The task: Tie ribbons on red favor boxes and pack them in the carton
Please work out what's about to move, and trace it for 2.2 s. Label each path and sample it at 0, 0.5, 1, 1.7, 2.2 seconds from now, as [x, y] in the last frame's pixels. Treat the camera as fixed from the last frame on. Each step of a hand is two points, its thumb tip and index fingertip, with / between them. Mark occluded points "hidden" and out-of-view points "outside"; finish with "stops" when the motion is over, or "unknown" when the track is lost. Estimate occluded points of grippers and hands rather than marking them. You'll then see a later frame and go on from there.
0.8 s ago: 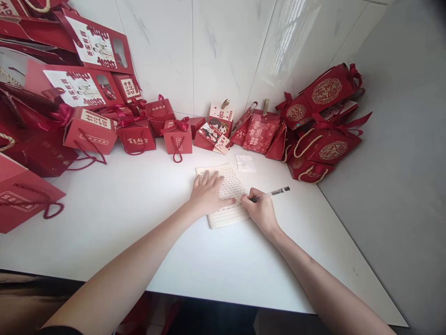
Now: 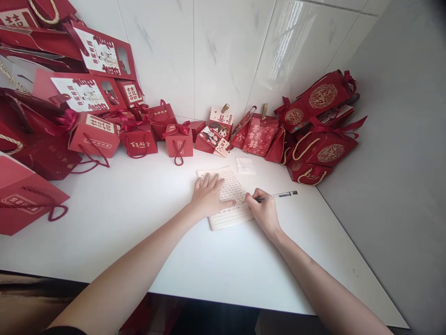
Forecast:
pen: [272, 196] [295, 182] [322, 142] [295, 200] [267, 211]
paper notepad with handwriting: [226, 198] [226, 222] stops
red favor box with gold emblem, ribbon bow and rope handle: [325, 149] [325, 149] [314, 150] [246, 190] [241, 181]
left hand: [235, 200]/[223, 180] [226, 188]/[224, 197] [222, 189]/[222, 197] [223, 182]/[237, 178] [239, 201]/[232, 162]
right hand: [247, 195]/[257, 204] [296, 167]/[306, 165] [311, 141]/[329, 136] [271, 190]/[282, 175] [247, 206]/[267, 188]

